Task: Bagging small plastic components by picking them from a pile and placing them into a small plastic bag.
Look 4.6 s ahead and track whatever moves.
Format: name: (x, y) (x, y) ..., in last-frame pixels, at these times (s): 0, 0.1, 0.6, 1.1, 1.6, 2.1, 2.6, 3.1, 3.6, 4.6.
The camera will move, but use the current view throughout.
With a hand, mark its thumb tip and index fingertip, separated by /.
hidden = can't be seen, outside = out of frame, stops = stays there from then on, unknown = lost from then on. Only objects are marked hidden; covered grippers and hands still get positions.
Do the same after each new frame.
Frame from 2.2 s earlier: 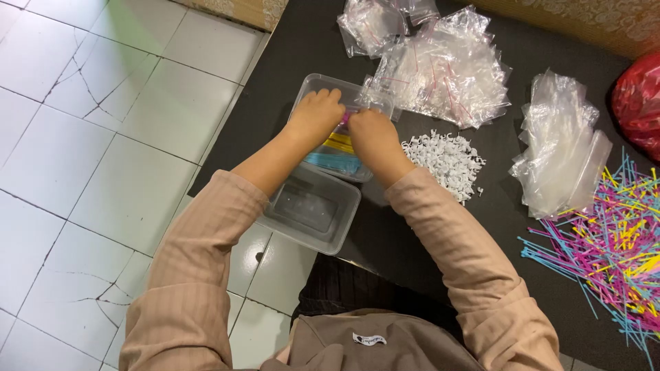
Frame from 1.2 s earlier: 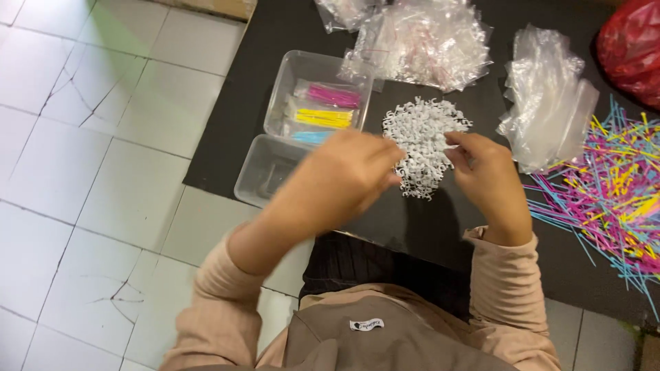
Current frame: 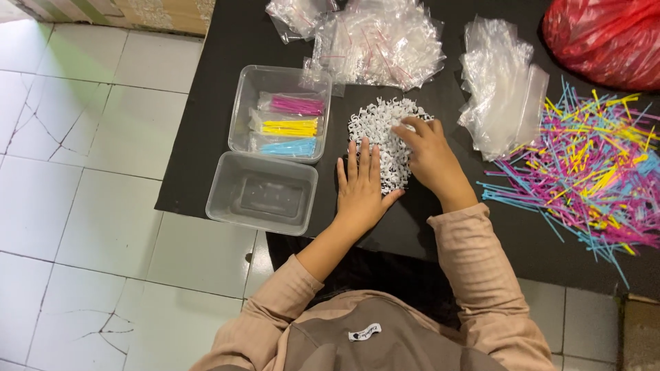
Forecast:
small white cable clip: hidden hidden hidden hidden hidden hidden hidden (393, 170) (390, 185) (412, 226)
left hand: (401, 193)/(376, 147) (400, 191)/(377, 147) (401, 188)/(381, 148) (402, 193)/(378, 149) (391, 179)/(382, 170) (383, 180)/(381, 177) (384, 175)/(384, 171) (387, 175)/(382, 173) (391, 188)/(391, 177) (393, 214)/(394, 209)
right hand: (419, 153)/(394, 132) (423, 154)/(396, 132) (410, 154)/(391, 145) (422, 163)/(397, 160) (428, 152)/(415, 148) (395, 181)/(390, 169) (391, 183)/(384, 167) (394, 171)/(390, 162) (395, 184)/(389, 184) (422, 204)/(419, 200)

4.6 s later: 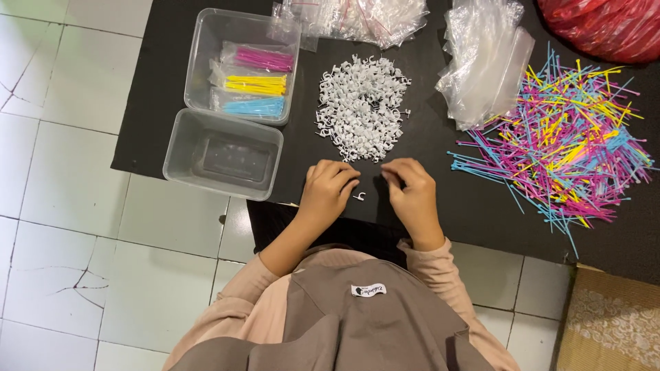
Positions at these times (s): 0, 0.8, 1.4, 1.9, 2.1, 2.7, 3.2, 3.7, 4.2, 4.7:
small white cable clip: hidden hidden (384, 145) (386, 138) (385, 152) (365, 196) (371, 201) stops
left hand: (357, 181)/(358, 175) (365, 148)/(363, 143) (379, 149)/(381, 141) (382, 141)/(384, 137) (379, 155)/(379, 153) (357, 204)/(356, 196) (366, 196)/(365, 188) (368, 164)/(368, 148) (370, 158)/(370, 144) (378, 155)/(379, 149)
right hand: (386, 171)/(382, 167) (384, 147)/(384, 145) (389, 142)/(386, 140) (389, 138)/(388, 133) (385, 155)/(387, 147) (372, 198)/(370, 196) (382, 182)/(379, 176) (376, 152)/(375, 142) (391, 143)/(395, 131) (384, 147)/(385, 141)

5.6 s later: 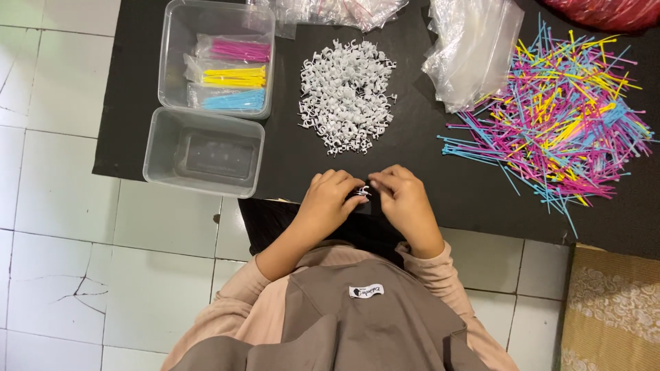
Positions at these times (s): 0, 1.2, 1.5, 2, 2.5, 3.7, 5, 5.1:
small white cable clip: hidden (357, 123) (360, 130) (365, 174) (368, 189) hidden hidden hidden
small white cable clip: hidden hidden hidden hidden hidden (352, 134) (364, 168) (367, 178)
left hand: (361, 199)/(361, 185) (349, 134)/(351, 119) (357, 133)/(355, 131) (360, 178)/(358, 175) (362, 201)/(363, 183) (348, 143)/(347, 133) (362, 172)/(372, 150) (368, 185)/(375, 161)
right hand: (375, 182)/(368, 178) (360, 130)/(360, 124) (366, 131)/(364, 122) (369, 171)/(364, 166) (377, 187)/(371, 183) (356, 139)/(355, 134) (364, 168)/(364, 157) (367, 178)/(366, 172)

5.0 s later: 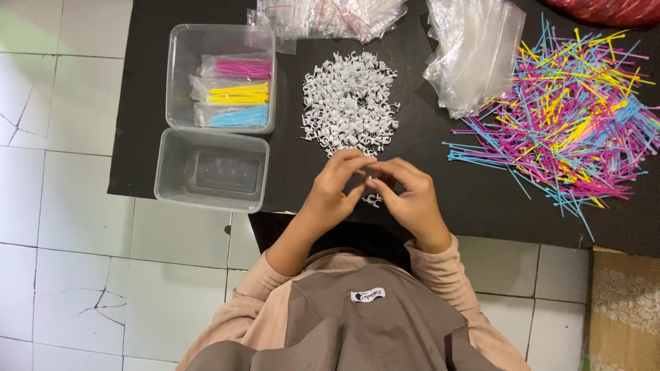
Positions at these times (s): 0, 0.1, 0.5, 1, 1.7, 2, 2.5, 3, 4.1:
small white cable clip: (368, 179) (372, 189) (378, 197) (378, 193) hidden hidden hidden hidden hidden
small white cable clip: hidden hidden hidden hidden hidden hidden (376, 135) (364, 183) (351, 195)
left hand: (367, 183)/(375, 161) (373, 195)/(379, 172) (368, 211)/(370, 189) (377, 204)/(377, 187) (362, 149)/(362, 141) (362, 150)/(362, 143) (374, 144)/(372, 135) (358, 186)/(359, 183) (354, 156)/(351, 144)
right hand: (367, 179)/(368, 168) (372, 189)/(370, 183) (384, 196)/(383, 193) (384, 191)/(383, 182) (371, 150)/(368, 140) (373, 145)/(373, 141) (383, 136)/(380, 132) (366, 185)/(363, 178) (360, 150)/(359, 142)

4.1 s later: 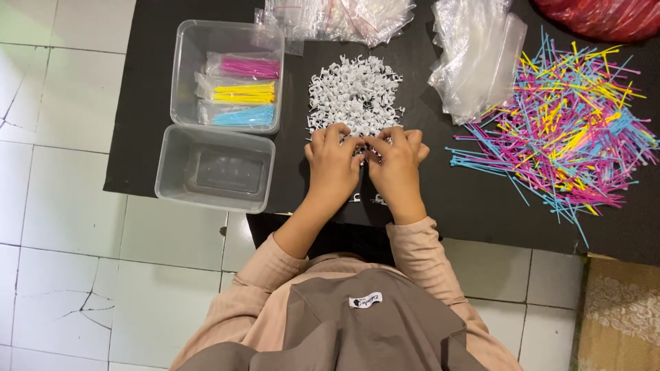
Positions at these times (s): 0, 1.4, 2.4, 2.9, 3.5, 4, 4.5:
small white cable clip: hidden hidden (369, 148) (362, 197) stops
left hand: (359, 159)/(357, 147) (361, 154)/(359, 148) (368, 155)/(367, 146) (356, 201)/(358, 197) (359, 206)/(356, 193) (353, 158)/(351, 151) (354, 156)/(354, 151)
right hand: (366, 154)/(365, 146) (368, 144)/(369, 143) (371, 154)/(371, 150) (367, 194)/(366, 194) (378, 188)/(371, 184) (365, 154)/(361, 142) (367, 148)/(367, 145)

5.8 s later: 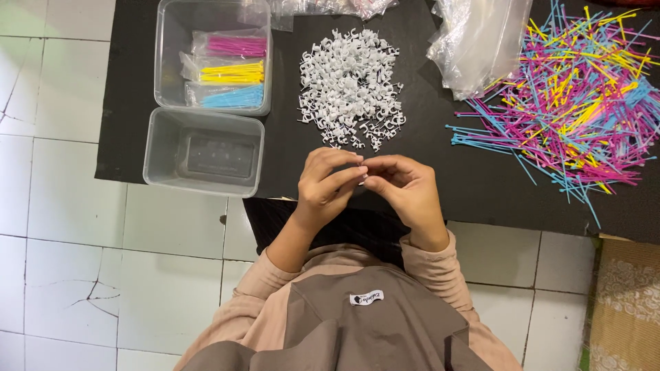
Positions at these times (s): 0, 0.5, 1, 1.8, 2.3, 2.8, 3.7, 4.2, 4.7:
small white cable clip: hidden hidden hidden hidden hidden (369, 123) (365, 172) (370, 169) (370, 169)
left hand: (365, 173)/(367, 171) (360, 184)/(359, 172) (355, 188)/(354, 174) (360, 172)/(361, 160) (353, 135)/(357, 126) (368, 135)/(369, 123) (358, 173)/(359, 170) (360, 171)/(362, 166) (378, 124)/(383, 119)
right hand: (363, 178)/(366, 161) (361, 174)/(361, 176) (369, 172)/(364, 170) (402, 147)/(395, 140) (363, 136)/(365, 125) (373, 122)/(372, 119) (368, 171)/(371, 171) (376, 166)/(376, 164) (400, 122)/(395, 116)

